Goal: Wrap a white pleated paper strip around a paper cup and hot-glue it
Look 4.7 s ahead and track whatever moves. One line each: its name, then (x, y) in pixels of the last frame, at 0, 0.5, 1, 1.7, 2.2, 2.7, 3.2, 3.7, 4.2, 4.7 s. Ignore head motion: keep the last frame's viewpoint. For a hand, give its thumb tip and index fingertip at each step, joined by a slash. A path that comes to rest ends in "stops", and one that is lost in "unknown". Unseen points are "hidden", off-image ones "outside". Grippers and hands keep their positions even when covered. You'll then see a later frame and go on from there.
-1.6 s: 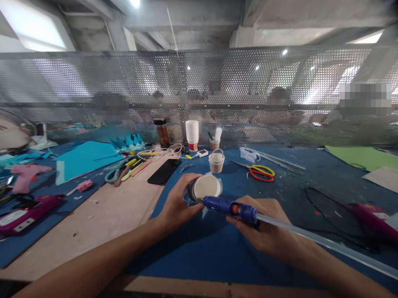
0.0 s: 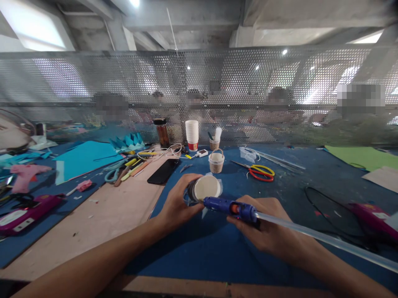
paper cup with white pleated strip: (205, 189) (205, 190) (205, 189) (204, 186) (211, 200) (211, 202) (208, 195) (205, 192) stops
blue hot glue gun: (233, 209) (233, 209) (233, 208) (242, 193) (241, 194) (239, 194) (240, 194) (239, 194) (239, 198) (236, 201)
left hand: (204, 200)/(203, 178) (205, 200)/(202, 178) (204, 201)/(203, 179) (205, 196)/(205, 176) (200, 205)/(215, 191) (200, 207)/(215, 194) (199, 198)/(212, 181) (206, 201)/(211, 184) (212, 207)/(208, 182) (213, 208)/(207, 182)
right hand: (231, 218)/(237, 218) (231, 217)/(238, 218) (231, 217)/(238, 218) (236, 202)/(241, 202) (235, 203)/(240, 202) (234, 202)/(242, 203) (234, 203)/(242, 203) (234, 202)/(244, 205) (233, 208)/(240, 209) (231, 210)/(236, 209)

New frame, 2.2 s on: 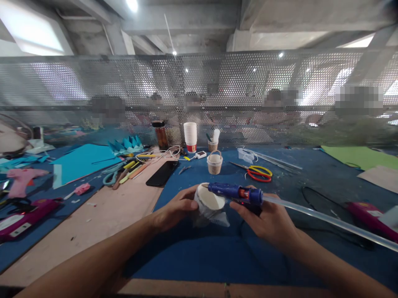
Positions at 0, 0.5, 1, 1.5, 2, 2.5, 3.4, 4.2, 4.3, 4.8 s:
paper cup with white pleated strip: (209, 201) (209, 203) (206, 196) (203, 193) (204, 192) (205, 192) (202, 190) stops
blue hot glue gun: (239, 195) (237, 194) (238, 195) (237, 194) (236, 199) (233, 202) (235, 199) (236, 202) (235, 204) (231, 205)
left hand: (198, 206)/(213, 192) (198, 208)/(213, 195) (197, 199)/(210, 182) (204, 202)/(209, 185) (210, 208)/(206, 183) (211, 209)/(205, 183) (210, 204)/(202, 182) (208, 198)/(197, 177) stops
right hand: (233, 204)/(237, 203) (232, 203)/(239, 203) (231, 204)/(239, 204) (232, 203)/(241, 206) (231, 208)/(238, 209) (229, 210)/(234, 210) (229, 210)/(236, 210) (231, 210)/(235, 209) (232, 211)/(234, 210) (232, 213)/(233, 211)

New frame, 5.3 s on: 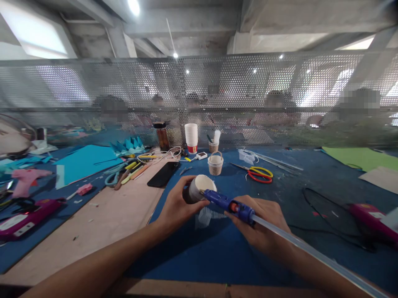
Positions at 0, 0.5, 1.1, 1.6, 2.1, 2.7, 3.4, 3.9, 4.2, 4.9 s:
blue hot glue gun: (231, 205) (232, 205) (233, 205) (242, 190) (238, 191) (239, 191) (245, 180) (246, 182) (245, 181) (247, 178)
left hand: (208, 200)/(198, 179) (207, 201)/(201, 180) (206, 201)/(201, 181) (208, 200)/(201, 181) (211, 207)/(208, 185) (210, 204)/(207, 184) (207, 200)/(204, 182) (206, 201)/(200, 176) (205, 199)/(197, 174) (208, 206)/(202, 180)
right hand: (232, 215)/(234, 214) (230, 216)/(236, 215) (230, 214)/(238, 215) (235, 200)/(236, 197) (232, 201)/(229, 196) (232, 201)/(231, 198) (237, 190)/(248, 205) (238, 191)/(237, 191) (239, 191)/(239, 191) (240, 185)/(245, 197)

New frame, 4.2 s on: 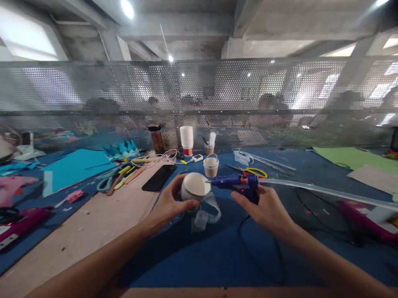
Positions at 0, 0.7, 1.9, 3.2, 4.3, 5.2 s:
paper cup with white pleated strip: (195, 189) (198, 194) (200, 199) (189, 207) (195, 208) (202, 212)
blue hot glue gun: (240, 182) (242, 180) (245, 174) (235, 194) hidden hidden
left hand: (201, 202)/(193, 177) (204, 208)/(198, 182) (199, 216)/(202, 185) (171, 204)/(202, 199) (181, 196)/(202, 205) (189, 199)/(204, 209)
right hand: (234, 192)/(234, 192) (234, 187)/(240, 198) (237, 182)/(243, 198) (232, 196)/(246, 205) (200, 183)/(200, 188) (208, 191)/(208, 192)

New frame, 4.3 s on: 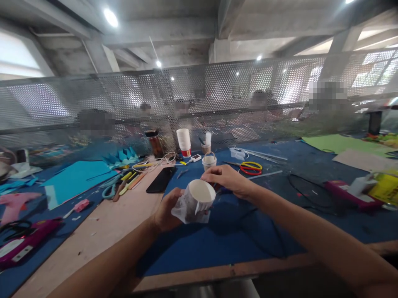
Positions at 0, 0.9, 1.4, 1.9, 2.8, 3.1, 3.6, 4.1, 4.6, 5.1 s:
paper cup with white pleated strip: (199, 199) (205, 202) (206, 202) (205, 201) (204, 199) (197, 194) (196, 195) (199, 197) (198, 205) (198, 211)
left hand: (185, 190)/(204, 197) (193, 192)/(206, 200) (195, 193)/(207, 202) (194, 193)/(205, 201) (191, 192)/(204, 196) (184, 185)/(202, 188) (181, 186)/(199, 189) (186, 179)/(194, 175) (184, 183)/(197, 185) (181, 204)/(199, 195)
right hand: (201, 177)/(201, 182) (209, 184)/(209, 185) (212, 185)/(211, 185) (211, 183)/(210, 186) (205, 188)/(205, 183) (208, 185)/(202, 179) (197, 204)/(204, 165) (198, 207)/(205, 167) (198, 212)/(200, 173) (198, 216)/(197, 178)

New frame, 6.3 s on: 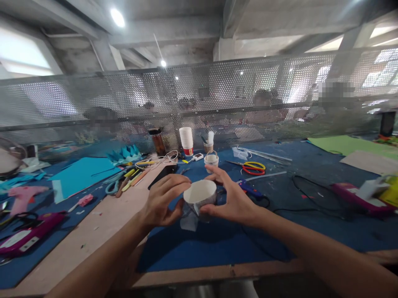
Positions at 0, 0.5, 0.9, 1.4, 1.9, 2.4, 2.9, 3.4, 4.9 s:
left hand: (184, 201)/(195, 188) (186, 200)/(190, 182) (186, 199)/(194, 188) (186, 195)/(188, 182) (182, 191)/(190, 180) (186, 196)/(193, 190) (184, 197)/(192, 189) (186, 190)/(196, 179) (205, 217)/(207, 189)
right hand: (201, 212)/(206, 165) (203, 208)/(207, 164) (203, 207)/(208, 163) (203, 208)/(209, 162) (202, 210)/(207, 164) (201, 213)/(201, 171) (201, 212)/(201, 170) (203, 206)/(207, 165) (210, 184)/(210, 181)

